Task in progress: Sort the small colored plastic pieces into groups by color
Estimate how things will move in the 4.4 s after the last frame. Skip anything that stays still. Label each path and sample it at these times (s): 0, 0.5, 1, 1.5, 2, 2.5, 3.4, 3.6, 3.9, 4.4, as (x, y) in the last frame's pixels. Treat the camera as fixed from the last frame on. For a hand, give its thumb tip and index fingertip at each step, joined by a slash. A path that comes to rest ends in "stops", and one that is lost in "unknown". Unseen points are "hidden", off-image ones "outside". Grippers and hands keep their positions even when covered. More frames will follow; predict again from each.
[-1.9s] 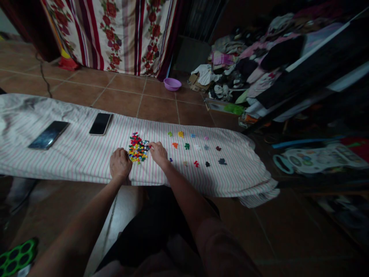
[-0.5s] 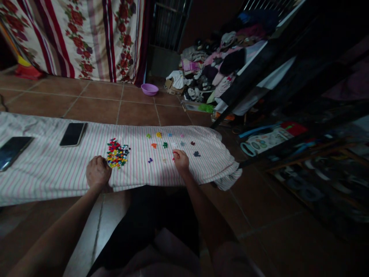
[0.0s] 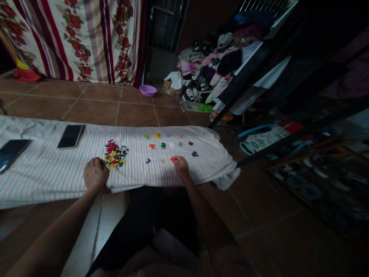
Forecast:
small yellow plastic piece: hidden hidden hidden hidden hidden hidden (127, 160) (131, 153) (147, 143) (161, 135)
right hand: (176, 162)/(172, 158) (172, 161)/(170, 157) (171, 160)/(169, 158) (172, 161)/(169, 158) (168, 156)/(165, 153) (132, 163)/(126, 160) (129, 161)/(125, 160) (133, 156)/(129, 154) (148, 145)/(146, 143) (163, 137)/(161, 135)

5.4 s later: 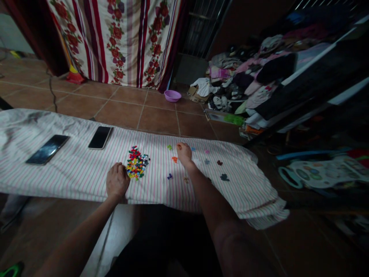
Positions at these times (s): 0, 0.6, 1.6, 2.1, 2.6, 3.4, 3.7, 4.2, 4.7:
small red plastic piece: hidden hidden (140, 153) (152, 156) (198, 174) (199, 181) (199, 180) stops
right hand: (179, 147)/(176, 146) (142, 154)/(139, 153) (141, 155)/(138, 153) (153, 160)/(151, 157) (199, 178)/(195, 174) (202, 185)/(196, 178) (200, 184)/(196, 177) (197, 182)/(195, 175) (199, 181)/(195, 176)

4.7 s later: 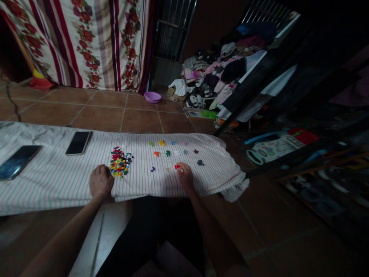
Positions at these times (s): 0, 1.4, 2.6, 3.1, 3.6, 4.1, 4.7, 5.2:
small red plastic piece: hidden hidden (126, 152) (153, 164) (181, 175) (179, 168) (178, 167) hidden
right hand: (179, 169)/(176, 165) (124, 153)/(124, 152) (126, 153)/(125, 152) (154, 166)/(151, 164) (183, 176)/(180, 174) (181, 172)/(179, 168) (180, 171)/(177, 166) (169, 171)/(166, 166)

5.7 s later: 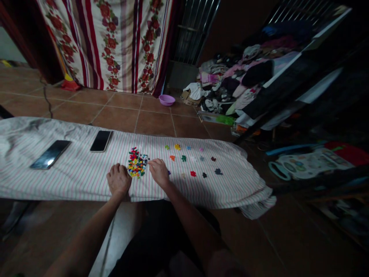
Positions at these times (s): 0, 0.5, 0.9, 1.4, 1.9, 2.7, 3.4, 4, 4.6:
small red plastic piece: hidden hidden hidden hidden (134, 154) (174, 167) (196, 176) (194, 173) (193, 171)
right hand: (151, 165)/(147, 164) (134, 158)/(132, 159) (133, 158)/(131, 158) (130, 158)/(129, 160) (134, 157)/(132, 155) (174, 170)/(172, 167) (198, 180)/(196, 176) (192, 176)/(193, 170) (191, 173)/(191, 169)

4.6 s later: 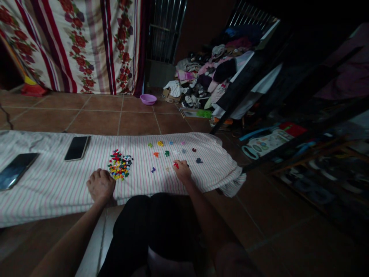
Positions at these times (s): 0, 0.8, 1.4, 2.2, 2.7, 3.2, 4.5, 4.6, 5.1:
right hand: (175, 166)/(174, 162) (180, 164)/(177, 162) (175, 167)/(176, 162) (176, 167)/(175, 164) (176, 167)/(175, 163) (176, 167)/(175, 164) (132, 165)/(129, 166) (127, 164)/(124, 164) (114, 158)/(113, 160)

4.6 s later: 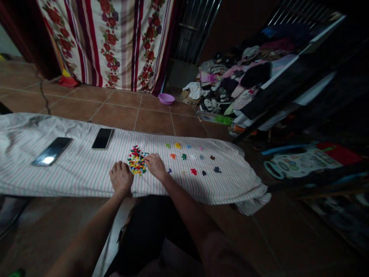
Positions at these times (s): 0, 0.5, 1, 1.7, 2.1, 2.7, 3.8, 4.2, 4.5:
small red plastic piece: hidden hidden hidden (153, 155) (196, 170) (197, 173) (195, 171) hidden hidden
right hand: (145, 161)/(142, 161) (134, 154)/(132, 155) (134, 152)/(134, 152) (154, 157)/(153, 155) (196, 172)/(195, 171) (197, 177)/(195, 174) (195, 176)/(193, 169) (181, 171)/(176, 167) (155, 162)/(152, 162)

